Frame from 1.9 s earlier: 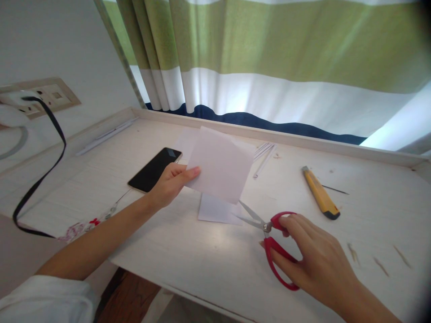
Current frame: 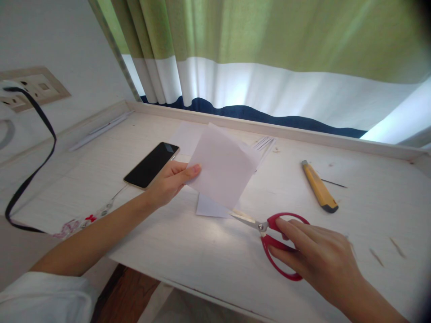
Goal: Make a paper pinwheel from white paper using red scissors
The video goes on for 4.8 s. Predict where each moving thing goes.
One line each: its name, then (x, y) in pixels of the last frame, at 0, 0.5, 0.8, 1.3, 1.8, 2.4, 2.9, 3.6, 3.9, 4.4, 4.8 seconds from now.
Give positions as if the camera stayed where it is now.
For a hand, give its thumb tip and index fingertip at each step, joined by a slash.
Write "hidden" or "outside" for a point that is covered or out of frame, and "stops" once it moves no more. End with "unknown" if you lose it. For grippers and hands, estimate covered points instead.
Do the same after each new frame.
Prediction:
red-handled scissors: (269, 231) (269, 231) (269, 231) (270, 230) (273, 220) (281, 200) (284, 199) (283, 208) (303, 216) stops
white paper piece: (223, 167) (223, 167) (223, 167) (222, 166) (220, 165) (219, 163) (221, 171) (231, 177) (256, 131) (253, 177) (252, 180)
left hand: (200, 169)/(202, 182) (201, 170)/(204, 181) (200, 170)/(202, 181) (200, 170)/(202, 181) (203, 170)/(205, 185) (207, 168)/(212, 174) (213, 175)/(206, 149) (225, 174)/(232, 171) (252, 130)/(260, 131) (264, 155)/(257, 153) (252, 155)/(247, 159)
right hand: (274, 243)/(276, 228) (274, 243)/(277, 228) (275, 244)/(278, 229) (275, 241)/(278, 226) (278, 229)/(279, 217) (279, 203)/(285, 199) (280, 199)/(289, 202) (282, 201)/(282, 194) (261, 167)/(251, 153) (267, 159)/(259, 161) (271, 161)/(260, 164)

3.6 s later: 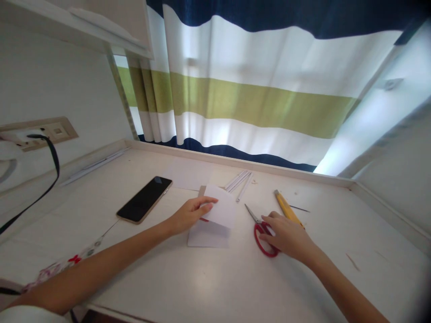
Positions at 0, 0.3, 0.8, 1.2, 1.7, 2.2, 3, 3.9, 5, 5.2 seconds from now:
white paper piece: (220, 206) (234, 174) (235, 205) (235, 208) (227, 201) (218, 181) (251, 220) (259, 222) (243, 212) (243, 214)
left hand: (215, 205)/(220, 202) (232, 174)/(238, 172) (240, 190)/(237, 188) (234, 189)/(230, 192) (228, 180)/(223, 183) (212, 163)/(207, 165) (237, 200)/(237, 202) (229, 203)/(228, 206) (246, 193)/(242, 198) (246, 194)/(242, 198)
right hand: (261, 226)/(261, 220) (239, 198)/(232, 188) (244, 192)/(239, 194) (246, 194)/(239, 196) (255, 190)/(249, 193) (269, 184)/(265, 186) (244, 199)/(245, 207) (257, 204)/(253, 208) (253, 193)/(248, 199) (254, 195)/(248, 201)

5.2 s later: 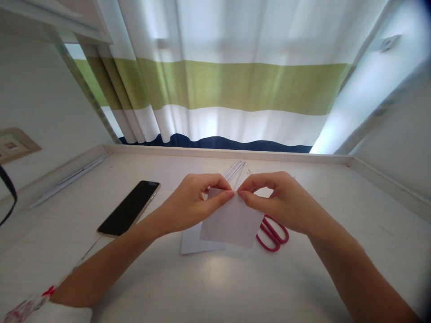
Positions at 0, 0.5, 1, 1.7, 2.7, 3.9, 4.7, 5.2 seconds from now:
white paper piece: (232, 219) (225, 207) (233, 190) (241, 237) (239, 236) (234, 250) (226, 273) (225, 272)
left hand: (234, 194)/(230, 199) (222, 179)/(220, 183) (219, 169)/(218, 168) (233, 196)/(236, 186) (230, 210)/(242, 198) (234, 213)/(228, 228) (219, 264)/(226, 241) (224, 290)/(224, 247)
right hand: (243, 194)/(238, 201) (260, 184)/(255, 190) (253, 194)/(247, 198) (244, 218)/(274, 209) (248, 207)/(243, 210) (239, 212)/(238, 222) (236, 280)/(227, 246) (237, 290)/(227, 248)

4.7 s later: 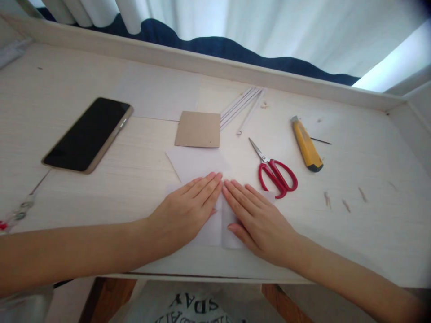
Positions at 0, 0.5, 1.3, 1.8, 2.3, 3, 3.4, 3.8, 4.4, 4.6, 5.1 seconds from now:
white paper piece: (221, 220) (219, 218) (218, 220) (216, 222) (204, 224) (183, 229) (147, 203) (104, 188) stops
folded white paper: (197, 164) (197, 164) (197, 164) (197, 164) (197, 164) (197, 164) (201, 167) (228, 148) (219, 184) (228, 189) (235, 201)
left hand: (212, 208)/(223, 186) (216, 231)/(220, 192) unknown

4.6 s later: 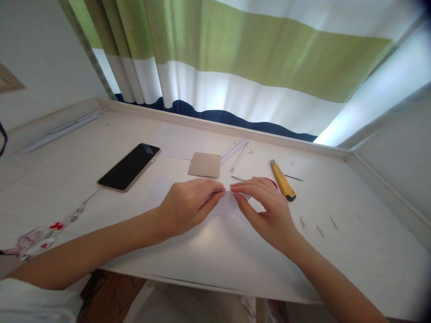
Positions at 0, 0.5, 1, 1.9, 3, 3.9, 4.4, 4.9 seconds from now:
folded white paper: (223, 203) (227, 211) (218, 202) (225, 232) (245, 214) (218, 225) (213, 175) (222, 197)
left hand: (220, 197)/(222, 192) (219, 212)/(226, 207) (212, 196)/(214, 193) (219, 204)/(221, 208) (216, 192)/(215, 194) (221, 197)/(221, 206) (196, 155)/(200, 160) (218, 206)/(218, 166)
right hand: (243, 196)/(233, 189) (236, 211)/(231, 210) (240, 199)/(237, 201) (232, 205)/(226, 206) (250, 185)/(247, 185) (231, 206)/(226, 212) (236, 191)/(231, 192) (227, 207)/(230, 210)

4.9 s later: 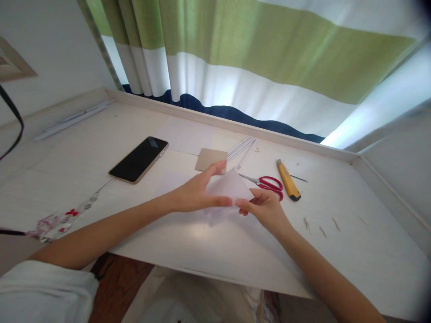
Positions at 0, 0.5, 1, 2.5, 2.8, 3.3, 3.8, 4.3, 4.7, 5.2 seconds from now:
folded white paper: (228, 193) (226, 193) (207, 224) (210, 221) (210, 220) (211, 220) (219, 207) (244, 212) (243, 216) (243, 216)
left hand: (228, 202)/(228, 163) (218, 185)/(225, 177) (177, 206)/(185, 184) (202, 233)/(211, 204) unknown
right hand: (236, 203)/(238, 206) (250, 200)/(249, 196) (242, 219)/(239, 207) (218, 244)/(213, 207) unknown

